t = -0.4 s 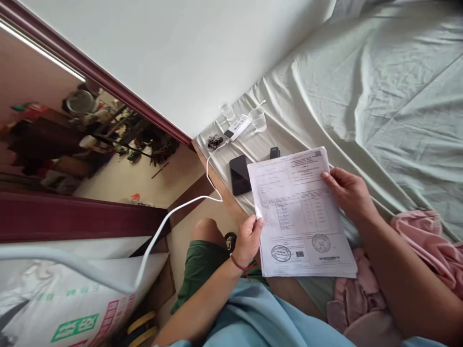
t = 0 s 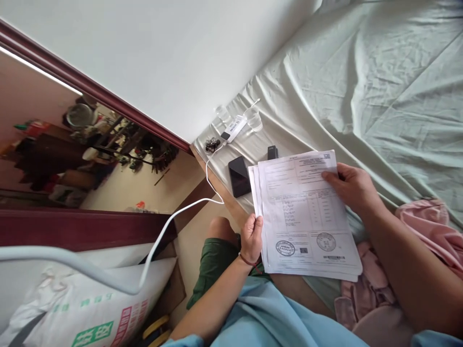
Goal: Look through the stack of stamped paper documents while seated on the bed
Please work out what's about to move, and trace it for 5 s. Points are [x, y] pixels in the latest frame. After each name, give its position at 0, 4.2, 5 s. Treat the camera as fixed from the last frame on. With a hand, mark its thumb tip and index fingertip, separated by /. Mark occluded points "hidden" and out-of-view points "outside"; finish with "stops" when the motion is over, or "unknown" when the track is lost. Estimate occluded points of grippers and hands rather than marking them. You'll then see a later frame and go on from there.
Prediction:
stack of stamped paper documents: [305, 216] [311, 213] [305, 206]
left hand: [261, 217]/[260, 228] [262, 219]/[264, 215] [264, 218]/[259, 227]

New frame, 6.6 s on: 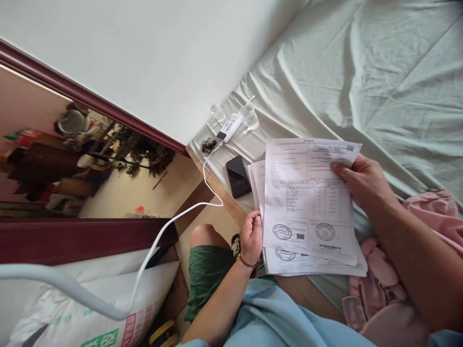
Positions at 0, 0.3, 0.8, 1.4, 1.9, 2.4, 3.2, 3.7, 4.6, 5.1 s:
stack of stamped paper documents: [309, 205] [308, 205] [308, 205] [310, 205] [309, 207] [306, 206] [303, 205] [302, 207] [309, 203] [321, 213]
left hand: [257, 216]/[261, 215] [261, 217]/[264, 219] [259, 216]/[255, 215] [255, 216]/[260, 215] [255, 216]/[260, 218] [255, 216]/[259, 222] [255, 215]/[259, 224] [256, 216]/[261, 221] [256, 215]/[261, 221] [258, 216]/[261, 226]

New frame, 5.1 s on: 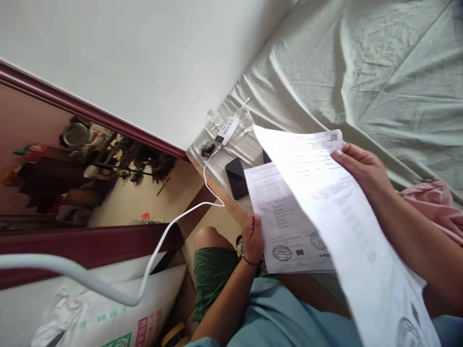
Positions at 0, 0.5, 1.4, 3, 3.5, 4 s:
stack of stamped paper documents: [318, 210] [305, 215] [299, 215] [294, 218] [297, 210] [300, 211]
right hand: [331, 152]/[332, 157] [322, 165]/[322, 168] [315, 168]/[314, 173] [318, 165]/[319, 171] [317, 169]/[317, 170] [322, 170]/[320, 172]

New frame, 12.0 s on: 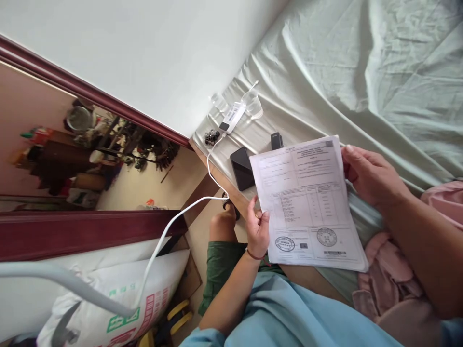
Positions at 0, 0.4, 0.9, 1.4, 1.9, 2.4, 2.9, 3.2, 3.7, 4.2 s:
stack of stamped paper documents: [307, 204] [312, 207] [314, 204] [318, 207] [317, 212] [317, 215] [315, 213] [317, 213] [317, 206] [315, 202]
left hand: [268, 211]/[257, 197] [265, 212]/[267, 217] [268, 210]/[269, 214] [265, 204]/[264, 208] [259, 203]/[259, 202] [258, 204]/[262, 202] [267, 206]/[264, 202] [265, 203]/[264, 204] [262, 203]/[263, 205] [266, 207]/[265, 202]

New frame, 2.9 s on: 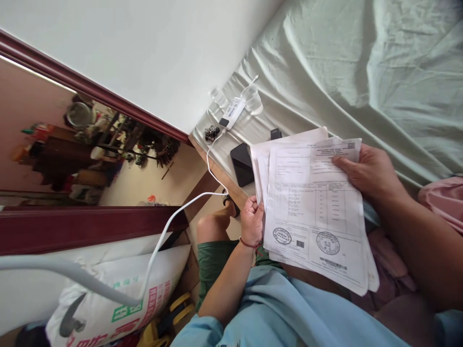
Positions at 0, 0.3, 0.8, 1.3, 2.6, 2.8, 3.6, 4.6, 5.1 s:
stack of stamped paper documents: [313, 208] [315, 208] [315, 202] [313, 197] [313, 198] [315, 196] stops
left hand: [265, 201]/[262, 198] [263, 199]/[263, 200] [261, 198]/[262, 200] [265, 202]/[263, 197] [264, 191]/[264, 196] stops
right hand: [332, 159]/[329, 154] [333, 162]/[330, 158] [335, 156]/[334, 153] [337, 155]/[336, 150] [338, 154]/[337, 147] [340, 153]/[339, 146] [342, 153]/[339, 147] [340, 154]/[338, 148] [338, 155]/[338, 146]

